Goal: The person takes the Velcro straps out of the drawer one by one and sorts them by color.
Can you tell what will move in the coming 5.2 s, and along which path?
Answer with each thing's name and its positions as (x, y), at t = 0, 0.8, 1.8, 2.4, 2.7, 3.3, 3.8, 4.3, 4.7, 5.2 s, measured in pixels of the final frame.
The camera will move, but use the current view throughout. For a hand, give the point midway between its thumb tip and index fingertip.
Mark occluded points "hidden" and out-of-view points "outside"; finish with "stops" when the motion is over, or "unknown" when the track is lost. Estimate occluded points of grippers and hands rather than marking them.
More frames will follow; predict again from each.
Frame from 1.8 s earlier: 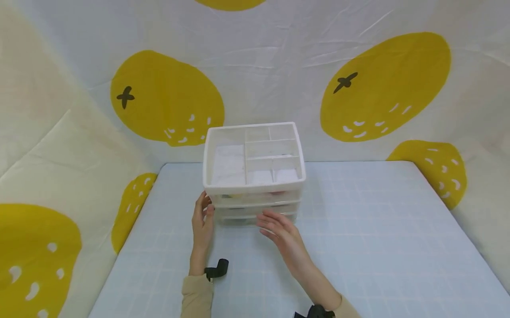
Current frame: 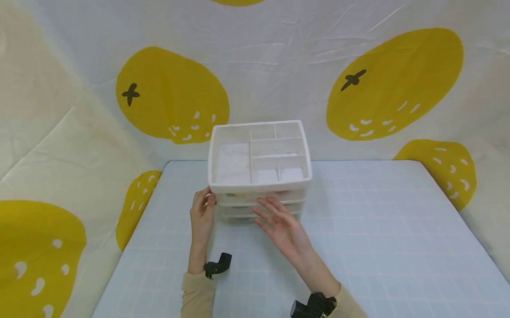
clear plastic drawer: (260, 195) (260, 198) (260, 205) (261, 215) stops
red Velcro roll: hidden (279, 198) (279, 198) (279, 198) (279, 198) (279, 198) (279, 212) stops
right hand: (270, 203) (270, 200) (276, 217) (276, 233) (270, 240) (285, 237) (286, 217) (281, 221) stops

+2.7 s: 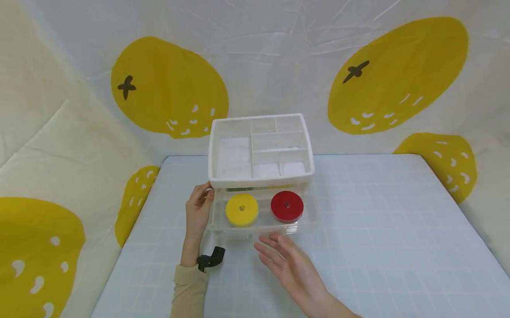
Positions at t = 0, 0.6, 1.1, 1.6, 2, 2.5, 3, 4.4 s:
red Velcro roll: (287, 206) (287, 206) (285, 207) (285, 208) (285, 208) (287, 209) (292, 205) (339, 181)
right hand: (272, 236) (288, 234) (289, 213) (283, 217) (283, 216) (283, 216) (286, 212) (338, 186)

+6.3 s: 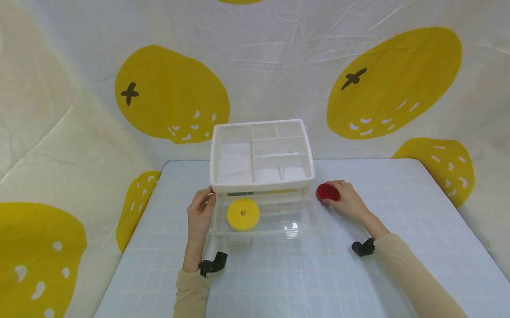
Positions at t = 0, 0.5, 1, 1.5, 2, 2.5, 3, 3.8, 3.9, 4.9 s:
yellow Velcro roll: (243, 214) (243, 214) (243, 214) (243, 214) (243, 214) (243, 215) (242, 215) (251, 216) (252, 216) (274, 206)
right hand: (326, 193) (329, 189) (326, 191) (303, 203) (265, 221) (242, 225) (238, 225) (245, 225) (248, 224) (266, 216)

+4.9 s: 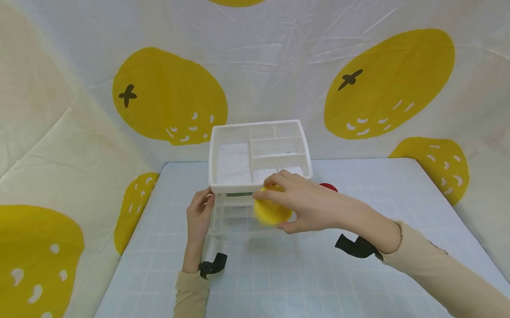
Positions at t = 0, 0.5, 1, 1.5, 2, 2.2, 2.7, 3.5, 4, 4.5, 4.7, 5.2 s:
yellow Velcro roll: (273, 205) (312, 200) (339, 203) (339, 209) (333, 218) stops
right hand: (265, 215) (306, 204) (333, 206) (333, 211) (328, 218) (326, 221) (325, 222) (328, 227) (298, 255) (269, 254) (263, 247) (260, 237)

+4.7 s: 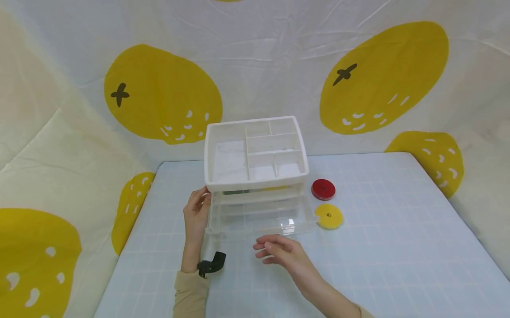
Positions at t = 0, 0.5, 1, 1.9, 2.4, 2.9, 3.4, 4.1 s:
clear plastic drawer: (260, 213) (260, 213) (258, 207) (257, 196) (256, 193) stops
right hand: (260, 245) (257, 235) (256, 222) (255, 200) (254, 197) (254, 200) (258, 216) (259, 210)

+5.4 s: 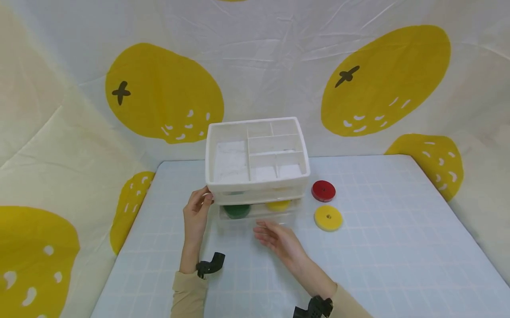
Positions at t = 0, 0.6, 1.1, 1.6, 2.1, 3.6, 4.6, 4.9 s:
clear plastic drawer: (259, 213) (259, 218) (260, 222) stops
yellow Velcro roll: (278, 205) (278, 205) (278, 205) (278, 205) (278, 205) (277, 220) stops
right hand: (260, 223) (259, 235) (260, 247) (261, 252) (265, 264) (273, 226) stops

